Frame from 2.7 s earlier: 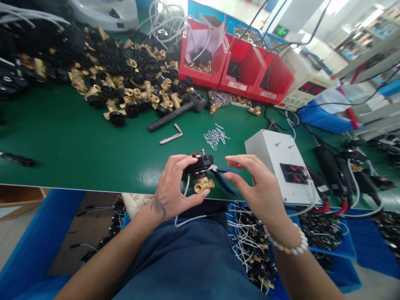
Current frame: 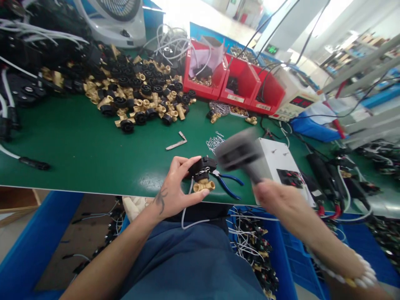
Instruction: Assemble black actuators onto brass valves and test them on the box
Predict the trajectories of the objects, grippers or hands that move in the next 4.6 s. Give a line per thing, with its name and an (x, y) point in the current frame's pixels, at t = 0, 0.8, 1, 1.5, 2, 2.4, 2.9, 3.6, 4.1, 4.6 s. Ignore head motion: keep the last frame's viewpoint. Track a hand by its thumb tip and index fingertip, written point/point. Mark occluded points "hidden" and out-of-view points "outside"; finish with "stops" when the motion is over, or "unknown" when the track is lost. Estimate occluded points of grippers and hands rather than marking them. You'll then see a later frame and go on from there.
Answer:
black rubber mallet: (245, 160) (231, 171) (337, 138) (231, 174) (317, 150) (257, 143) (213, 150) (264, 167) (327, 154) (228, 177)
left hand: (204, 190)/(201, 159) (204, 191)/(202, 160) (206, 192)/(203, 160) (206, 192)/(204, 160) (207, 192)/(205, 160) (208, 194)/(207, 161) (209, 196)/(209, 165) (208, 192)/(206, 160) stops
right hand: (277, 181)/(275, 199) (255, 188)/(265, 208) (317, 167)/(288, 192) (252, 195)/(264, 212) (293, 177)/(278, 203) (230, 180)/(233, 180) (209, 176)/(211, 180) (276, 183)/(267, 199) (306, 174)/(280, 201) (261, 191)/(268, 210)

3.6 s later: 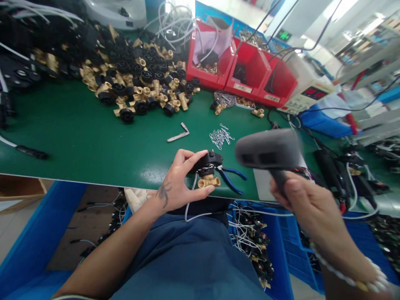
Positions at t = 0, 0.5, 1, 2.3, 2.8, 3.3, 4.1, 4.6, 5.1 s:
black rubber mallet: (273, 161) (352, 147) (232, 171) (261, 161) (301, 157) (357, 158) (235, 171) (249, 173) (311, 163)
left hand: (211, 186)/(210, 152) (211, 187)/(210, 152) (212, 186)/(210, 153) (211, 186)/(210, 152) (213, 186)/(202, 171) (212, 187)/(203, 173) (212, 186)/(202, 176) stops
right hand: (285, 178)/(272, 194) (321, 169)/(287, 197) (268, 185)/(273, 206) (261, 181)/(265, 207) (305, 176)/(279, 201) (316, 179)/(287, 204) (265, 187)/(271, 210) (265, 188)/(271, 212) (280, 182)/(274, 209)

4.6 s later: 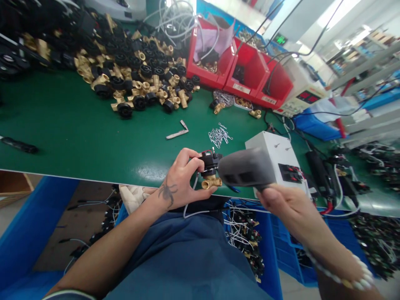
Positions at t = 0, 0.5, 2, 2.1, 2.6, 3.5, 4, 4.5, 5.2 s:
black rubber mallet: (249, 172) (309, 164) (232, 165) (232, 167) (327, 144) (231, 166) (248, 159) (280, 154) (235, 158)
left hand: (211, 184)/(202, 174) (212, 183)/(201, 174) (212, 180)/(207, 149) (212, 180)/(207, 149) (212, 179)/(206, 150) (211, 179)/(206, 150) (213, 180)/(207, 151) (213, 180)/(205, 150) (201, 168)/(204, 165)
right hand: (265, 187)/(269, 210) (280, 181)/(271, 208) (261, 180)/(269, 198) (254, 181)/(267, 199) (294, 171)/(277, 193) (254, 179)/(264, 201) (261, 174)/(265, 198) (263, 172)/(263, 199) (217, 180)/(217, 171)

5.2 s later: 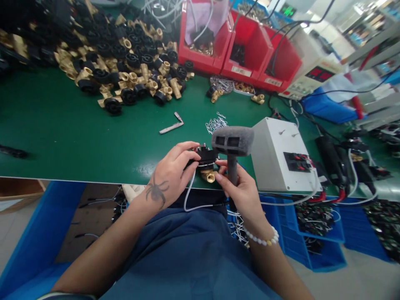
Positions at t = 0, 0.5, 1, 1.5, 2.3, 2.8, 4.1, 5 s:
black actuator on brass valve with cable: (207, 163) (209, 165) (207, 167) (208, 169) (199, 157) (198, 160) (203, 159) (204, 161)
black rubber mallet: (233, 150) (231, 150) (223, 151) (221, 152) (239, 150) (230, 153) (250, 144) (247, 154)
left hand: (196, 162)/(199, 160) (199, 158)/(199, 163) (210, 184)/(208, 164) (211, 178)/(206, 167) (205, 173)/(191, 160) (206, 176)/(192, 162) (207, 176)/(192, 164) (208, 178)/(196, 162)
right hand: (214, 174)/(215, 164) (214, 175)/(213, 163) (209, 182)/(212, 163) (210, 179)/(211, 166) (255, 168)/(260, 182) (242, 167)/(259, 183) (256, 158)/(260, 186) (264, 172)/(258, 178)

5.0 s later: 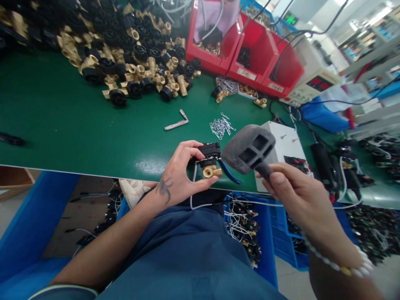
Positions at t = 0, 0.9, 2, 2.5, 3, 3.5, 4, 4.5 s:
blue-handled cutting pliers: (230, 172) (230, 172) (230, 172) (230, 171) (229, 170) (229, 170) (253, 156) (233, 173)
black rubber mallet: (254, 155) (321, 139) (260, 148) (230, 153) (187, 98) stops
right hand: (271, 173)/(263, 179) (277, 164)/(266, 190) (271, 162)/(260, 190) (242, 162)/(243, 183) (199, 74)/(186, 82) (225, 182)/(228, 165) (259, 172)/(244, 167) (241, 175)/(232, 169)

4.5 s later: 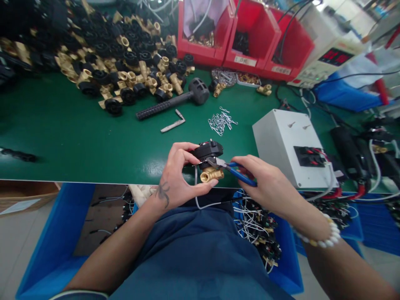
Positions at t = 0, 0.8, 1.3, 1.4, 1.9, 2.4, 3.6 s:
black actuator on brass valve with cable: (209, 160) (209, 161) (200, 150) (204, 150) (235, 144) (243, 139) (207, 104)
blue-handled cutting pliers: (234, 170) (235, 168) (236, 153) (254, 155) stops
left hand: (213, 179)/(198, 165) (212, 179)/(197, 164) (207, 169)/(189, 157) (211, 170)/(194, 155) (226, 150)/(230, 148) (239, 126)/(232, 111) (203, 75)/(213, 94)
right hand: (242, 173)/(232, 167) (246, 169)/(236, 163) (227, 162)/(235, 150) (226, 163)/(237, 145) (240, 144)/(236, 127) (258, 135)/(243, 123) (296, 110)/(293, 122)

